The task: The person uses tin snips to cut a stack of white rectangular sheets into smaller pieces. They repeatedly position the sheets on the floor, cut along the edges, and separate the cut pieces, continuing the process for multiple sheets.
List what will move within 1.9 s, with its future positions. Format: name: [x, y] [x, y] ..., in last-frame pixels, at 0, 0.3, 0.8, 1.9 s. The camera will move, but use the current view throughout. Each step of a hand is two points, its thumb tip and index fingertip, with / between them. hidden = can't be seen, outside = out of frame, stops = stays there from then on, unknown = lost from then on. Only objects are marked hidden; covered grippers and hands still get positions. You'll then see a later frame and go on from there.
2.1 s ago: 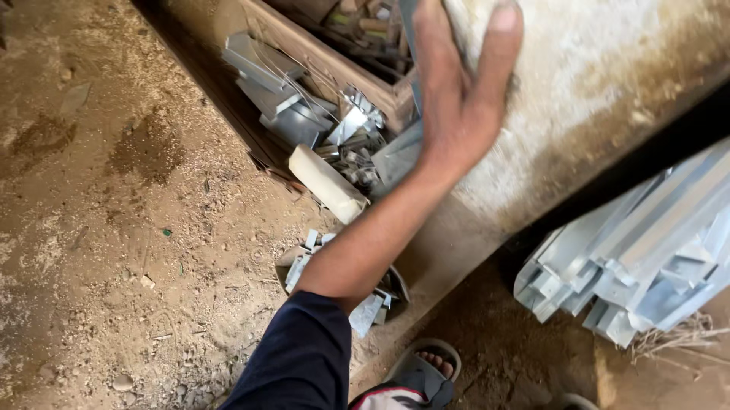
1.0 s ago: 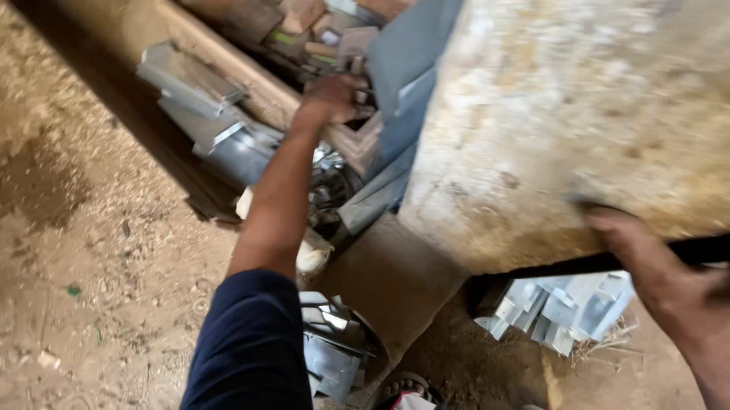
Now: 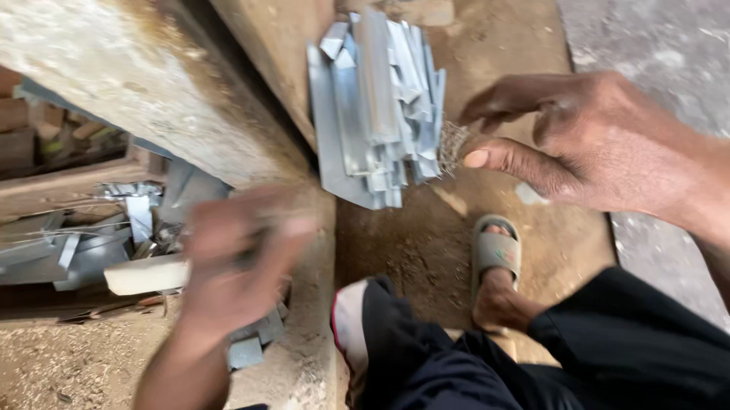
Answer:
long metal tin snips: [257, 241] [498, 221] [628, 283] outside
left hand: [297, 224]/[289, 248] [572, 265]/[574, 265] [459, 243]/[460, 223] [646, 310]/[634, 324]
right hand: [500, 199]/[583, 191] [626, 330]/[675, 331] [657, 338]/[673, 364] outside

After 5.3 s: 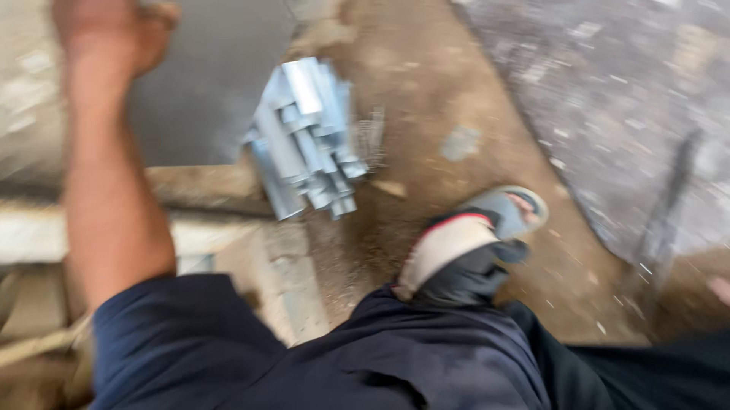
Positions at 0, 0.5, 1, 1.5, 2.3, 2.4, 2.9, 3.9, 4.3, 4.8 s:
long metal tin snips: [666, 216] [695, 215] [693, 222] [729, 212] outside stops
large stack of square metal sheets: [203, 80] outside [636, 11] [633, 24] outside stops
thin bunch of square metal sheets: hidden hidden hidden hidden [613, 115] [608, 124] [604, 92] [600, 101] [604, 94] [607, 104]
left hand: [184, 4]/outside outside [564, 53]/[557, 46] [591, 125]/[593, 79] [552, 96]/[534, 59] [548, 98]/[527, 73] [532, 110]/[519, 72] [605, 165]/[639, 129] [611, 150]/[650, 131] [598, 185]/[630, 157]
right hand: [655, 256]/[665, 250] [662, 246]/[698, 258] [657, 273]/[678, 294] [671, 244]/[686, 265] [595, 162]/[627, 163] [608, 166]/[660, 163] [625, 170]/[624, 172] [647, 186]/[655, 168] [661, 183]/[666, 173] [702, 151]/[679, 163]

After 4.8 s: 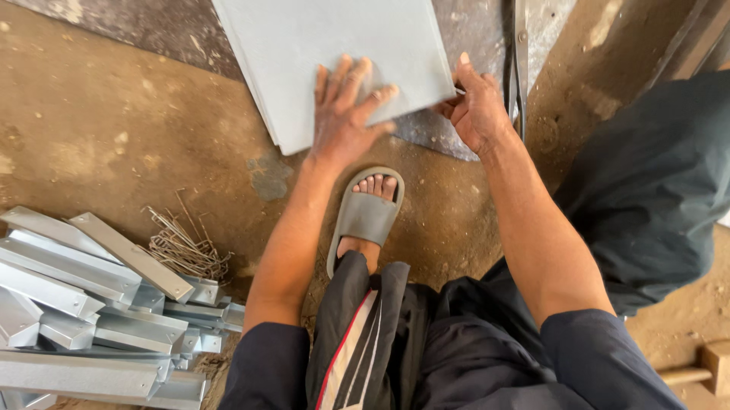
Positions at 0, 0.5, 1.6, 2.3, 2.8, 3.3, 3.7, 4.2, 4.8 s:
long metal tin snips: [518, 71] [518, 71] [518, 71] [518, 71] [518, 71] [506, 79] [509, 87] [554, 153] [433, 185]
thin bunch of square metal sheets: [340, 46] [359, 80] [373, 70] [371, 96] [364, 21] [372, 47] [371, 47] [379, 50] [406, 43]
left hand: [401, 126]/[404, 86] [280, 98]/[233, 66] [305, 95]/[283, 87] [310, 82]/[290, 76] [325, 83]/[298, 64] [339, 141]/[297, 111] [341, 139]/[303, 118] [325, 137]/[323, 138] [353, 138]/[349, 131]
right hand: [453, 45]/[442, 58] [429, 123]/[428, 119] [420, 53]/[418, 49] [419, 56]/[411, 62] [436, 73]/[447, 65] [472, 135]/[511, 124] [491, 143]/[499, 146] [496, 176]/[495, 201] [455, 213]/[474, 219]

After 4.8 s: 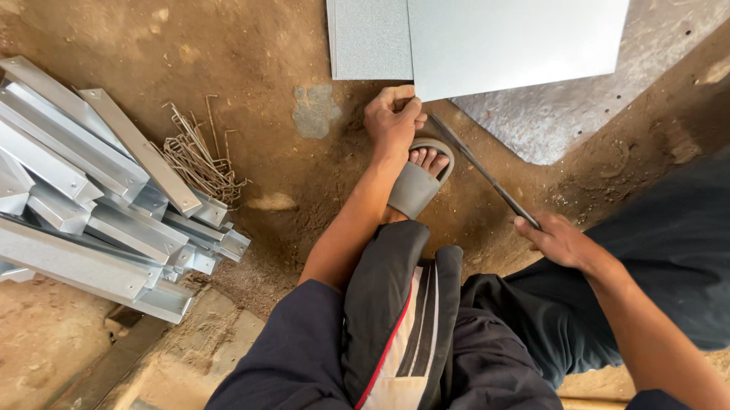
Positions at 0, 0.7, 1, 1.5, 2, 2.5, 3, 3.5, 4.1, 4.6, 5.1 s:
long metal tin snips: [488, 177] [475, 154] [476, 148] [523, 166] [649, 107] stops
thin bunch of square metal sheets: [516, 9] [517, 9] [519, 13] [519, 16] [521, 2] outside [525, 43] outside outside [491, 6] [487, 15]
left hand: [414, 98]/[412, 89] [416, 97]/[398, 88] [413, 99]/[395, 91] [389, 116]/[384, 108] [423, 91]/[404, 76] [461, 71]/[445, 51] [394, 63]/[392, 60] [395, 67]/[389, 70] [401, 38]/[396, 41] [403, 86]/[387, 69] [407, 104]/[381, 67]
right hand: [498, 211]/[510, 223] [484, 181]/[502, 213] [480, 184]/[520, 211] [523, 196]/[544, 228] [552, 163]/[578, 158] [512, 107]/[515, 131] [541, 137]/[541, 138] [561, 51]/[563, 48] outside [572, 50]/[607, 8] [551, 9]/outside

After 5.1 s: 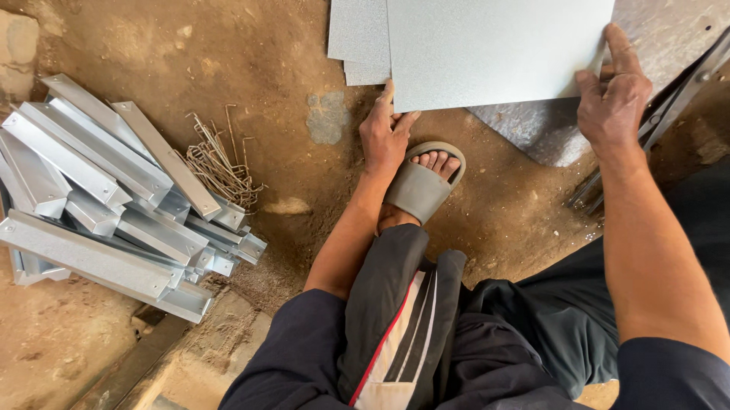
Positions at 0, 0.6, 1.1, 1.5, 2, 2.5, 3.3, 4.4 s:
long metal tin snips: [659, 114] [659, 114] [666, 110] [676, 141] [505, 181] [494, 172] [480, 160] [656, 129]
thin bunch of square metal sheets: [496, 17] outside outside outside outside outside [518, 18] [518, 4]
left hand: [419, 108]/[392, 72] [427, 100]/[392, 62] [422, 98]/[391, 66] [398, 104]/[397, 94] [413, 102]/[414, 93] [420, 109]/[419, 102] [420, 114]/[401, 100] [416, 98]/[393, 83]
right hand: [560, 8]/outside [569, 38]/outside [596, 149]/[636, 162] [628, 149]/[616, 164] [526, 212]/[530, 216] [503, 211]/[513, 216] [476, 184]/[501, 210] [592, 160]/[616, 184]

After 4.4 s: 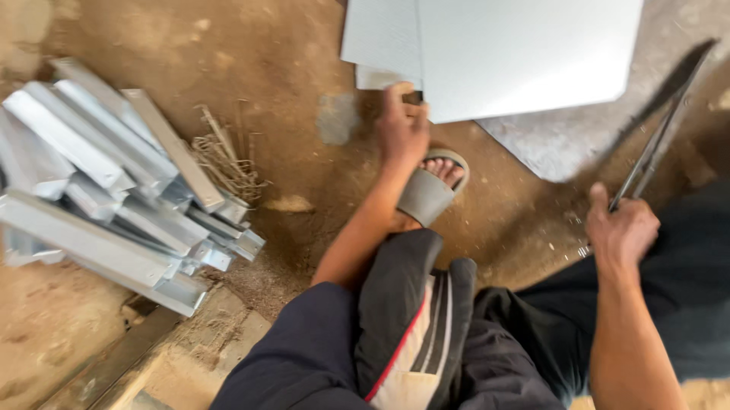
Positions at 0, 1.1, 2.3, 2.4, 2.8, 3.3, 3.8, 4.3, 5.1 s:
long metal tin snips: [650, 150] [652, 137] [652, 137] [650, 145] [679, 177] [501, 193] [489, 173] [492, 167] [659, 141]
thin bunch of square metal sheets: [527, 25] [538, 63] [520, 20] [522, 29] [522, 32] [536, 33] [537, 35] [538, 43] [541, 30]
left hand: [424, 107]/[403, 91] [410, 87]/[408, 74] [450, 130]/[420, 80] [448, 128]/[419, 81] [440, 126]/[417, 93] [430, 116]/[432, 107] [434, 118]/[419, 101] [434, 119]/[417, 103] [443, 105]/[420, 80]
right hand: [589, 175]/[611, 199] [534, 166]/[550, 199] [587, 152]/[600, 166] [597, 154]/[606, 161] [605, 181]/[597, 190] [506, 228]/[497, 231] [488, 202]/[485, 208] [485, 195]/[524, 222] [569, 174]/[594, 168]

